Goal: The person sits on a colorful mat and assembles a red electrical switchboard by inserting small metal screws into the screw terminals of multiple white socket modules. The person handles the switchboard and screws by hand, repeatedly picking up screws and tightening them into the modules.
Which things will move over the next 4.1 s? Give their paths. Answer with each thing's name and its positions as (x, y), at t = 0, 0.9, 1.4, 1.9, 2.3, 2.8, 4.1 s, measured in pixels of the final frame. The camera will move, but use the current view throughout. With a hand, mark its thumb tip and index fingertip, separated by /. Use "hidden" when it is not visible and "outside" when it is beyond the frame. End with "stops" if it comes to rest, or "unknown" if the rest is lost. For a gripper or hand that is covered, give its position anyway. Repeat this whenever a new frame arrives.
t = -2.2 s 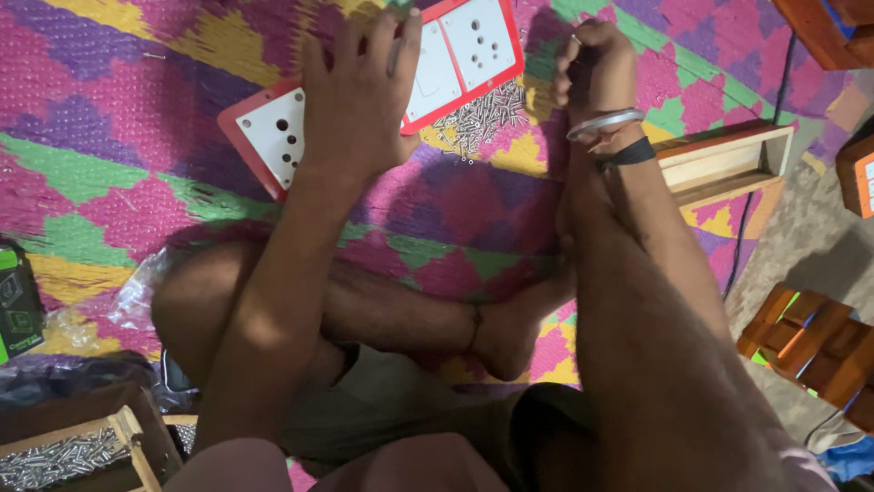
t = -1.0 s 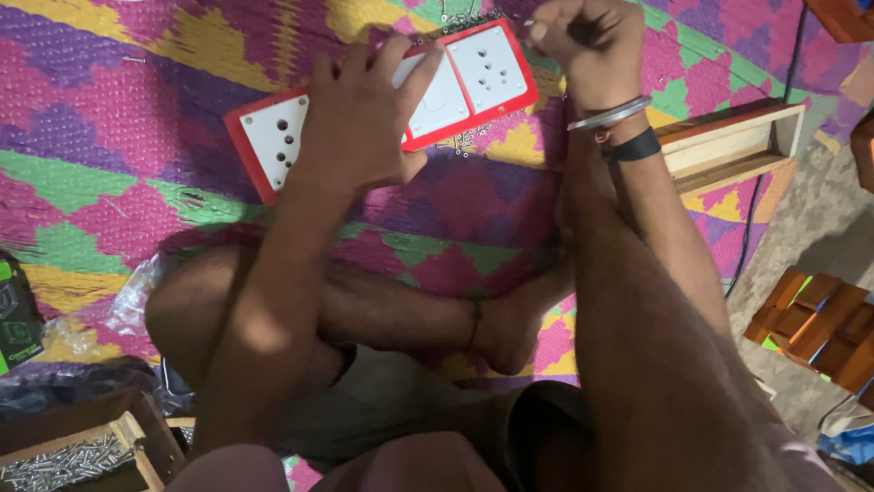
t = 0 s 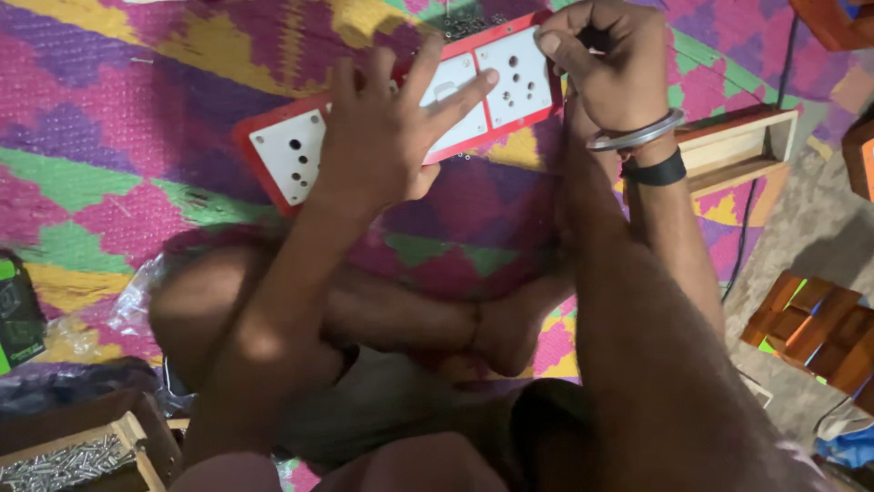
red switchboard with white sockets: (402, 113) (313, 69) (356, 82) (361, 96) (370, 109) (384, 100) (367, 150)
left hand: (422, 146)/(492, 74) (370, 98)/outside (394, 110)/outside (398, 125)/(438, 35) (407, 116)/(455, 56) (419, 145)/(450, 52) (332, 114)/(430, 126)
right hand: (545, 38)/(547, 35) (494, 51)/(511, 24) (487, 63)/(499, 40) (519, 30)/(520, 21) (470, 27)/(479, 38) (524, 3)/(523, 4) (510, 40)/(507, 78)

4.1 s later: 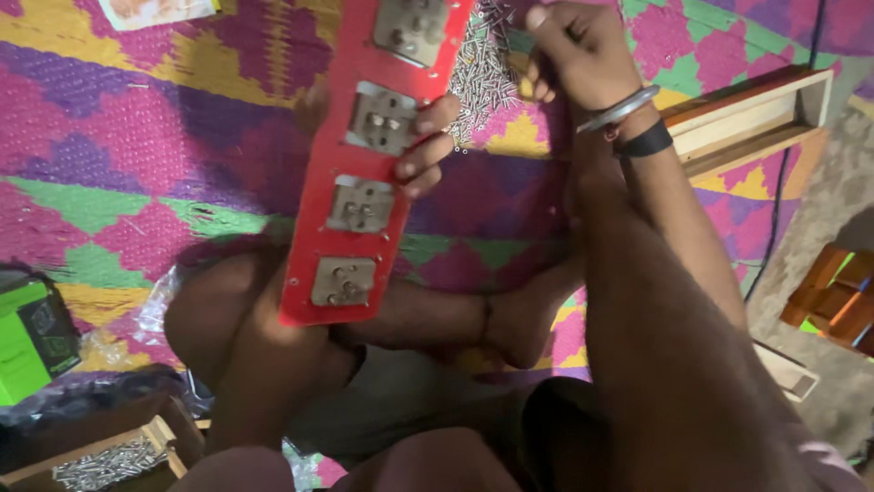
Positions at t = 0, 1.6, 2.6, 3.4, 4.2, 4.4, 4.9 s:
red switchboard with white sockets: (377, 144) (386, 143) (393, 147) (397, 146) (384, 136) (384, 132) (393, 145)
left hand: (340, 107)/(442, 115) (343, 105)/(446, 120) (347, 87)/(456, 106) (355, 83)/(455, 98) (333, 71)/(443, 101) (332, 63)/(442, 102) (354, 80)/(462, 99)

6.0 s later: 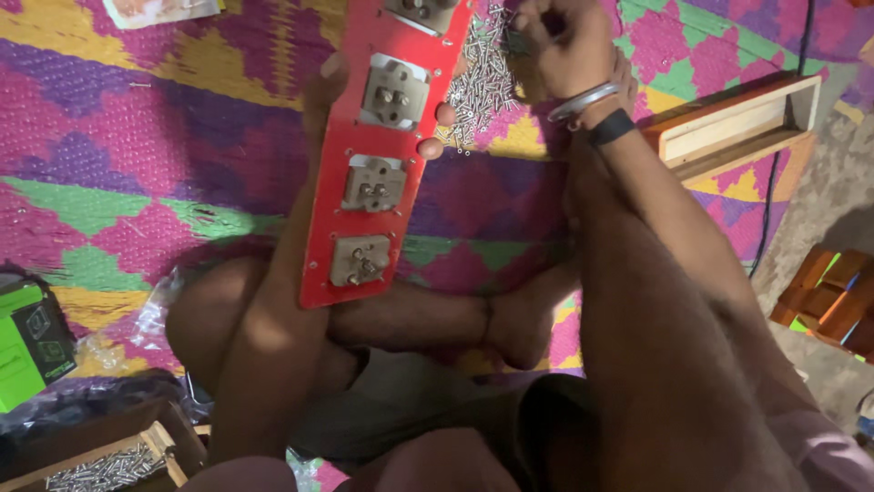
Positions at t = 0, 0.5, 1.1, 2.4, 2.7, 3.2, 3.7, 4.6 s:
red switchboard with white sockets: (388, 126) (392, 122) (398, 123) (383, 100) (389, 108) (390, 98) (436, 144) (302, 69)
left hand: (326, 59)/(445, 63) (336, 48)/(451, 60) (358, 43)/(433, 49) (323, 25)/(415, 33) (329, 31)/(423, 35) (332, 28)/(421, 29) (477, 133)/(458, 76) (371, 90)/outside
right hand: (521, 11)/(527, 12) outside (469, 31)/(464, 37) (461, 76)/(431, 16) (480, 58)/(442, 2) (479, 62)/(445, 24) outside (531, 27)/(537, 11)

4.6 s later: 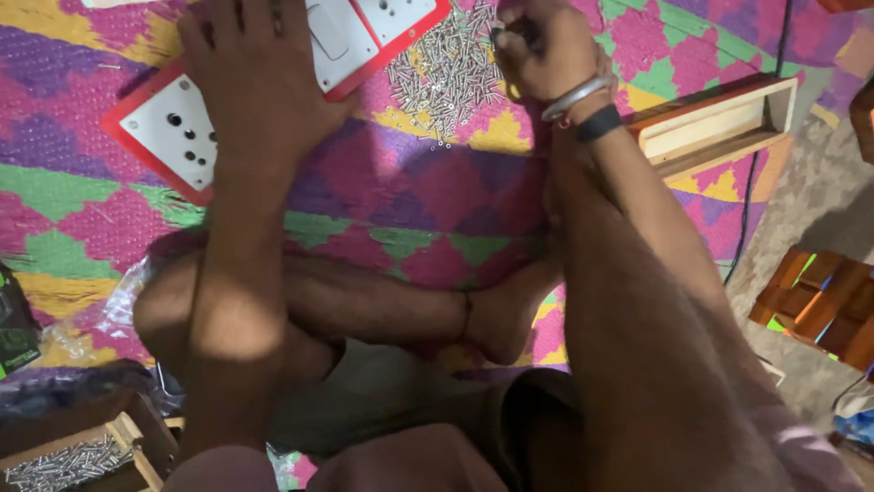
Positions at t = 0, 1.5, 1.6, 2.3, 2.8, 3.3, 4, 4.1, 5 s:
red switchboard with white sockets: (280, 71) (314, 92) (314, 94) (291, 84) (313, 90) (318, 96) (321, 94) (321, 95) (358, 105)
left hand: (349, 94)/outside (364, 114)/(328, 3) (371, 115)/(334, 3) (357, 91)/outside (375, 108)/(314, 0) (374, 111)/(328, 4) (376, 109)/(333, 6) (376, 108)/(335, 5) (409, 136)/(351, 19)
right hand: (506, 36)/(512, 21) (470, 47)/(464, 43) (466, 46)/(467, 39) (461, 32)/(460, 30) (496, 19)/(505, 31) (455, 36)/(468, 29) (456, 41)/(459, 38) (446, 67)/(451, 60) (475, 75)/(483, 9)

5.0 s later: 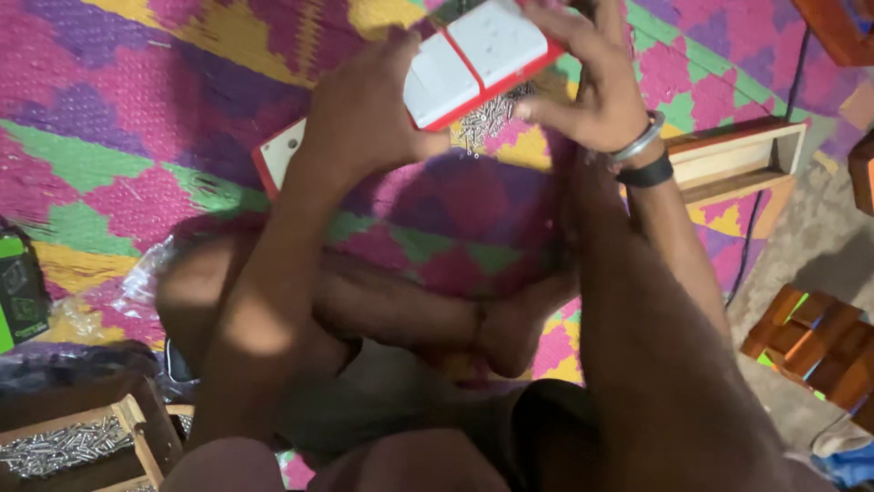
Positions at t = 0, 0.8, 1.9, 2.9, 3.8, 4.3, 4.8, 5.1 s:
red switchboard with white sockets: (407, 100) (468, 178) (373, 125) (426, 134) (424, 142) (425, 149) stops
left hand: (451, 137)/(415, 15) (468, 171)/(503, 84) (370, 40)/(429, 9) (436, 86)/(485, 66) (447, 97)/(487, 76) (452, 111)/(478, 61) (455, 109)/(494, 87) (451, 109)/(491, 87)
right hand: (526, 87)/(546, 25) (548, 14)/(536, 16) (522, 60)/(525, 53) outside outside outside/(521, 10) outside/(532, 2) outside/(535, 7)

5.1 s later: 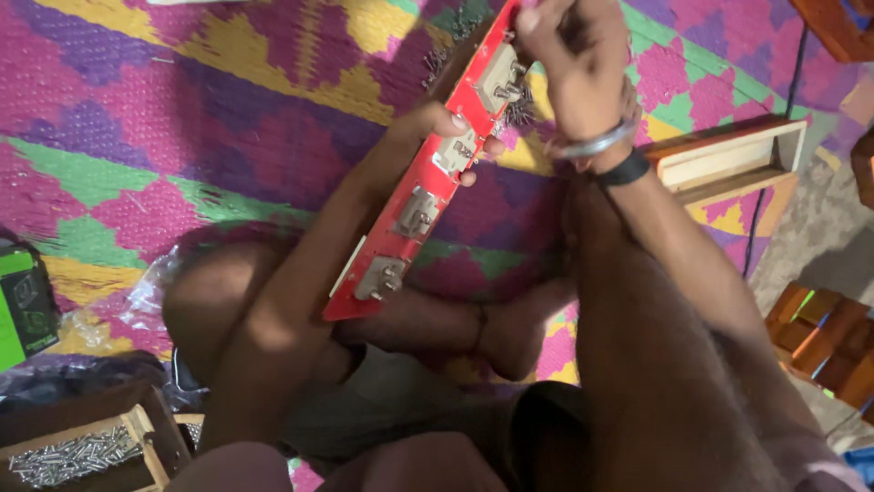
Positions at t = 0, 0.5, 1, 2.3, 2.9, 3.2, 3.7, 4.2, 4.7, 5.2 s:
left hand: (455, 128)/(494, 104) (464, 145)/(488, 44) (474, 146)/(499, 45) (480, 137)/(492, 31) (476, 140)/(485, 25) (476, 136)/(484, 18) (474, 141)/(484, 25) stops
right hand: (531, 20)/(537, 29) (516, 41)/(527, 45) (543, 23)/(552, 25) (526, 37)/(527, 42) (540, 25)/(524, 40) (517, 41)/(517, 48) (531, 42)/(527, 31) (529, 46)/(525, 38) (526, 40)/(527, 35) (536, 21)/(536, 30)

